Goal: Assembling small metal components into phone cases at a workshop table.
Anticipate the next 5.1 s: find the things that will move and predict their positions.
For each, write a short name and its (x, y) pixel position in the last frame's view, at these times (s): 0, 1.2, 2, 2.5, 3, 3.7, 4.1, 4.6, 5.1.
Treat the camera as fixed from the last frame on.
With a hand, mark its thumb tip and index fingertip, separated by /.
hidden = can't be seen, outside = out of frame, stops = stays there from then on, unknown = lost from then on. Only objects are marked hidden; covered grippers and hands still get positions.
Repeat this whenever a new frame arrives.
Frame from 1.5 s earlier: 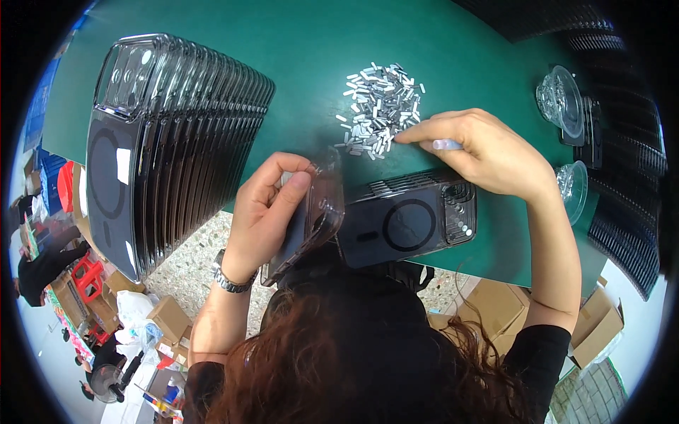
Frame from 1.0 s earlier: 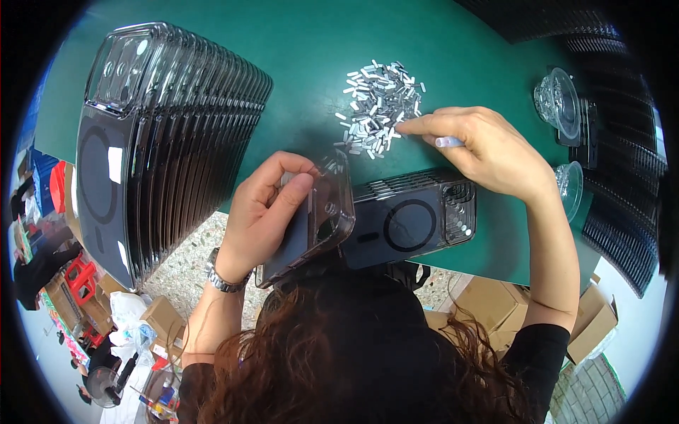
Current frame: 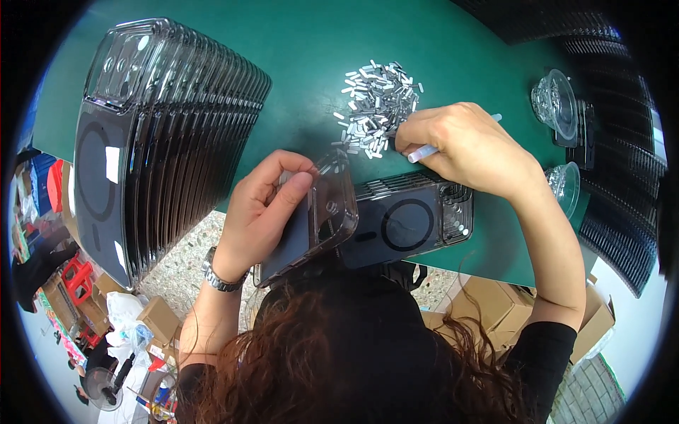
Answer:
clear phone case with dark back: (310, 223) (406, 240) (425, 236) (477, 264) (405, 239) (481, 226) stops
clear phone case with dark back: (102, 155) (102, 155) (102, 155) (102, 155) (123, 132) (397, 258) (327, 234) (354, 226) (378, 217)
pale blue pen-like tool: (451, 139) (468, 171) (554, 202) (614, 217) (528, 207) (440, 244) (509, 212) (499, 177) (539, 209)
left hand: (305, 176)/(310, 173) (406, 171)/(408, 160) (399, 167)/(412, 156) (448, 276)/(424, 164) (143, 169)/(68, 103) (399, 299)/(432, 293) (323, 197)/(340, 185) (350, 188)/(358, 175) (372, 175)/(377, 165)
right hand: (416, 154)/(405, 146) (444, 168)/(443, 153) (446, 180)/(450, 167) (481, 201)/(533, 169) (429, 263)/(435, 190) (413, 305)/(406, 220) (494, 189)/(500, 174) (481, 155)/(482, 150) (489, 197)/(491, 182)

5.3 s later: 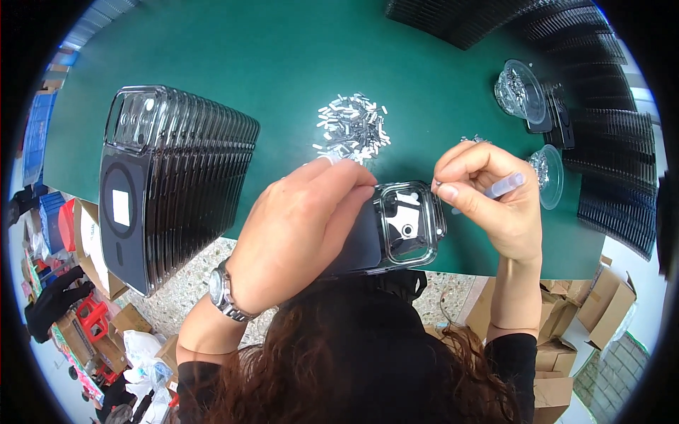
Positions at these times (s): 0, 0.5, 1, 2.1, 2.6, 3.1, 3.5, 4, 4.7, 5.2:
clear phone case with dark back: (369, 231) (369, 235) (361, 239) (365, 234) (370, 248) (341, 252) (353, 241) (347, 242) (351, 233) (357, 229)
pale blue pen-like tool: (494, 191) (419, 201) (414, 193) (502, 195) (486, 210) (416, 130) (403, 129) (414, 127) (411, 165) (477, 162)
left hand: (353, 192)/(356, 183) (363, 189)/(362, 182) (360, 191)/(356, 183) (347, 194)/(355, 184) (349, 212)/(355, 201) (321, 224)/(327, 212) (320, 232)/(325, 214) (313, 223)/(323, 208) (337, 189)/(333, 179) (343, 187)/(340, 179)
right hand: (440, 189)/(437, 177) (408, 189)/(403, 182) (390, 193)/(390, 180) (391, 199)/(386, 164) (386, 212)/(382, 194) (402, 135)/(406, 129) (391, 135)/(401, 132) (400, 134)/(405, 129) (372, 185)/(367, 172) (378, 188)/(375, 166)

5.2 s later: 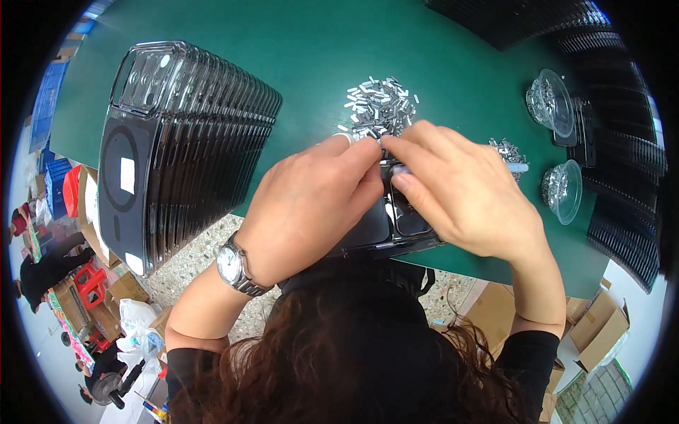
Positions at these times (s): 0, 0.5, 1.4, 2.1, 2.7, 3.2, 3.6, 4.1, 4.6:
clear phone case with dark back: (377, 220) (389, 215) (400, 218) (436, 207) stops
clear phone case with dark back: (127, 159) (127, 159) (128, 155) (407, 270) (353, 226) (365, 221) (374, 222) (383, 223) (377, 242)
pale blue pen-like tool: (509, 167) (529, 179) (521, 202) (467, 202) (424, 94) (439, 171) (447, 170) (515, 184) (501, 223)
left hand: (366, 173)/(363, 165) (370, 170)/(374, 155) (169, 186)/(94, 129) (360, 266)/(403, 254) (331, 200)/(344, 177) (352, 179)/(347, 172) (359, 180)/(352, 173) (373, 185)/(371, 179) (368, 198)/(378, 184)
right hand: (404, 180)/(403, 156) (416, 175)/(412, 151) (436, 252)/(426, 192) (441, 249)/(416, 186) (420, 97)/(425, 97) (404, 195)/(392, 176) (406, 184)/(401, 168) (407, 191)/(401, 163) (399, 215)/(401, 186)

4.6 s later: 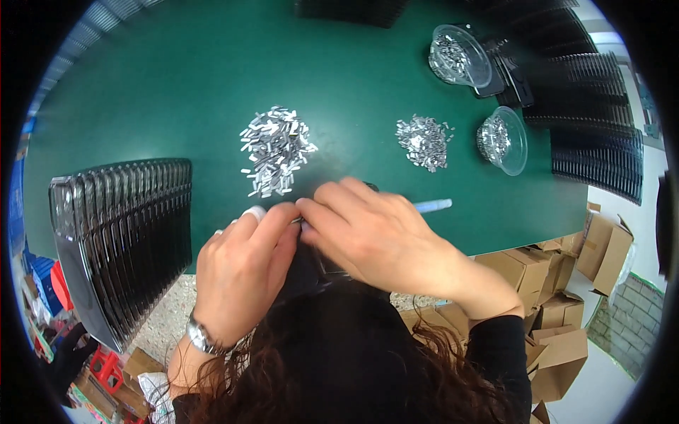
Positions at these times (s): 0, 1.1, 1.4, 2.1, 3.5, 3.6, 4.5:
clear phone case with dark back: (306, 265) (300, 269) (305, 265) (315, 263) (323, 263) (323, 263) (327, 247)
pale blue pen-like tool: (426, 207) (428, 157) (437, 180) (440, 170) (342, 210) (343, 210) (447, 198)
left hand: (284, 229)/(287, 214) (281, 237)/(284, 226) (287, 235)/(290, 224) (301, 232)/(304, 222) (313, 218)/(307, 214) (314, 219)/(309, 213) (305, 213)/(304, 209)
right hand: (318, 234)/(308, 208) (422, 157)/(416, 148) (416, 175)/(410, 162) (412, 165)/(410, 156) (338, 216)/(344, 207) (340, 214)/(342, 206) (334, 209)/(330, 194)

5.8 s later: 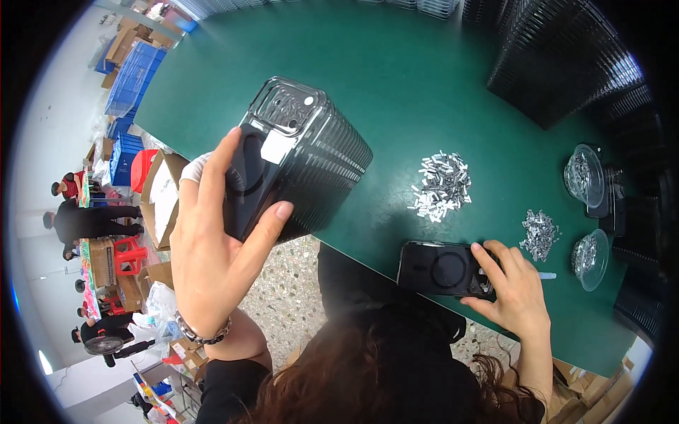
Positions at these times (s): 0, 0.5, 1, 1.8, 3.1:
clear phone case with dark back: (446, 269) (456, 249) (456, 249) hidden hidden
clear phone case with dark back: (258, 159) (442, 269) (441, 290) (446, 279) (437, 287)
pale blue pen-like tool: (544, 276) (498, 274) (539, 274) (536, 271) (509, 273)
left hand: (279, 206)/(233, 134) (392, 308)/(410, 285) (432, 270)/(452, 263) (444, 249)/(450, 244) (444, 260)/(435, 253)
right hand: (468, 304)/(475, 246) (462, 310)/(473, 254) (520, 261)/(523, 245) (516, 254)/(519, 250) (470, 275)/(473, 243)

